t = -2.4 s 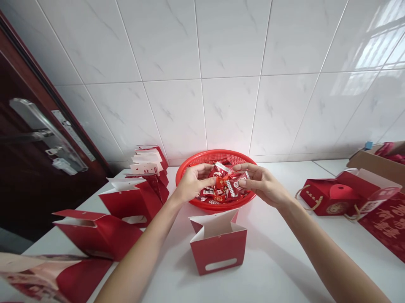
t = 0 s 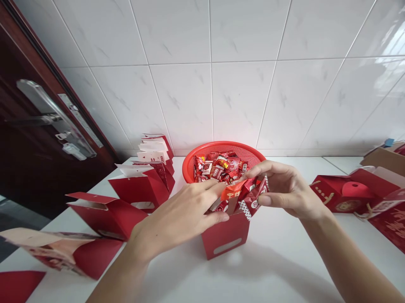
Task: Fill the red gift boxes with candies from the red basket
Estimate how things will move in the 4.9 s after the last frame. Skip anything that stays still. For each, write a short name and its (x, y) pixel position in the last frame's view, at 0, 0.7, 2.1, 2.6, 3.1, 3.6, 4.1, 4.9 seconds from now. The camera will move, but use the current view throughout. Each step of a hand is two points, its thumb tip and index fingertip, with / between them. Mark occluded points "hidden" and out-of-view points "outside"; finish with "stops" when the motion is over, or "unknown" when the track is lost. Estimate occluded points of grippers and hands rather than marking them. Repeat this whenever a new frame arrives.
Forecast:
red gift box with oval window: (226, 231) (225, 235) (218, 235) (219, 232) (217, 231) (222, 234) (221, 242) (242, 248)
bunch of red and orange candy packets: (245, 194) (225, 195) hidden hidden hidden hidden hidden hidden
left hand: (228, 211)/(231, 204) (211, 222)/(203, 231) (210, 223)/(211, 215) (200, 211)/(206, 205) (196, 201)/(195, 207) (209, 208)/(201, 209) (217, 210)/(201, 203) (219, 218)/(210, 211)
right hand: (257, 201)/(249, 177) (236, 201)/(232, 179) (236, 210)/(228, 200) (233, 205)/(222, 199) (227, 203)/(221, 199) (235, 198)/(237, 210) (241, 200)/(236, 200) (257, 211)/(250, 210)

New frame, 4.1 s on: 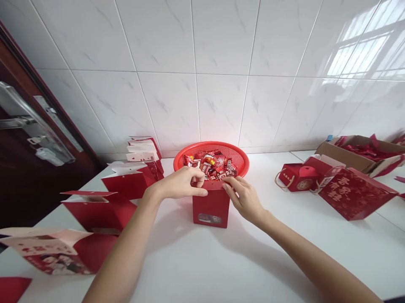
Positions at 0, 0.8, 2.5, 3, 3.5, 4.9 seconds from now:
red gift box with oval window: (211, 204) (225, 205) (318, 189) stops
gift box with wedding couple print: (56, 252) (56, 252) (60, 255) (62, 259) (192, 207) (210, 220)
left hand: (207, 193)/(194, 189) (209, 198)/(201, 194) unknown
right hand: (225, 183)/(222, 186) (237, 188)/(233, 191) (106, 256)/(82, 247) (84, 248)/(64, 250) (201, 176)/(194, 179) (230, 202)/(221, 202)

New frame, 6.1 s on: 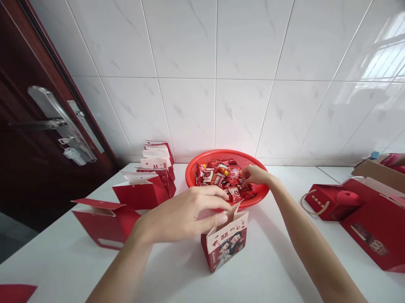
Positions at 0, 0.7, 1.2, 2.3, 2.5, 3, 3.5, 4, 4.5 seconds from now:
small red candy with white label: (243, 178) (223, 165) (221, 168) (220, 169) (218, 168) (217, 166) (212, 165) (209, 165) (207, 164)
red and white candy packet: hidden hidden hidden hidden (233, 181) (233, 160) (224, 165) (221, 166) (220, 167)
left hand: (226, 218)/(233, 226) (227, 174)/(225, 171) (226, 169)/(224, 171) (224, 169)/(223, 172) (223, 168)/(222, 171) (222, 166)/(220, 167) (220, 165)/(217, 165) stops
right hand: (246, 184)/(246, 182) (222, 172)/(225, 167) (244, 184)/(241, 177) (240, 199)/(228, 197) (234, 192)/(227, 187) (235, 163)/(234, 161) (228, 166)/(230, 165) (223, 171)/(223, 168) (237, 204)/(221, 192)

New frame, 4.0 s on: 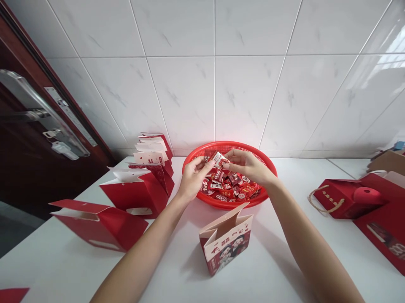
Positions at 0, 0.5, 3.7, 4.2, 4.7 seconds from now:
left hand: (218, 160)/(216, 160) (216, 160)/(214, 161) (214, 159)/(210, 164) (214, 161)/(210, 166) (210, 157)/(210, 158)
right hand: (223, 167)/(223, 163) (239, 201)/(221, 188) unknown

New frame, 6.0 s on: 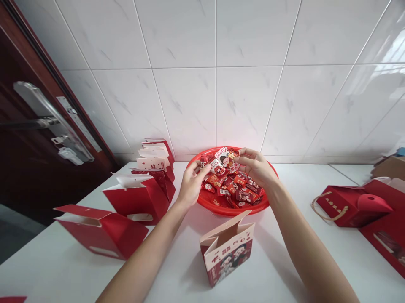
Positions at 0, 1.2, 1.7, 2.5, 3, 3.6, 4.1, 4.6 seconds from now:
red and white candy packet: (216, 168) (215, 178) (214, 179) (217, 183) (216, 186) (215, 190) stops
round cartoon-print candy packet: (226, 161) (234, 168) (236, 168) (229, 169) (229, 169) (228, 171) stops
left hand: (215, 164)/(210, 163) (212, 169)/(209, 169) (212, 170)/(208, 167) (219, 173)/(221, 170) (219, 174)/(219, 173) (226, 177)/(224, 179) (224, 175)/(220, 183) (225, 176)/(221, 183)
right hand: (233, 159)/(239, 156) (235, 161)/(233, 164) (237, 158)/(238, 166) (227, 172)/(223, 161) (224, 171)/(225, 165) (220, 173)/(222, 171) (220, 181)/(223, 175) (225, 170)/(230, 174)

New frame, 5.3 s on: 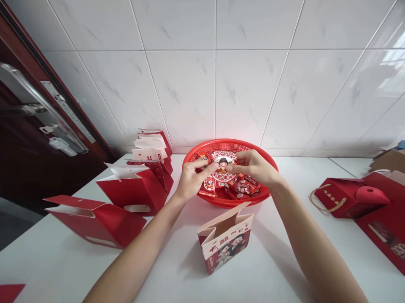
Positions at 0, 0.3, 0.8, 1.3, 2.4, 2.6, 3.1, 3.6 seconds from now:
red and white candy packet: (210, 182) (210, 182) (210, 182) (209, 182) (209, 183) (209, 183) (208, 177) (208, 172)
left hand: (221, 164)/(216, 175) (223, 164)/(215, 176) (223, 165)/(214, 177) (220, 164)/(215, 176) (221, 164)/(212, 177) (222, 164)/(213, 176) (216, 159)/(214, 157) (210, 156)/(209, 151)
right hand: (225, 173)/(230, 172) (224, 169)/(234, 172) (224, 169)/(237, 172) (223, 168)/(230, 172) (224, 169)/(232, 172) (224, 169)/(231, 172) (230, 162)/(227, 160) (225, 159)/(223, 156)

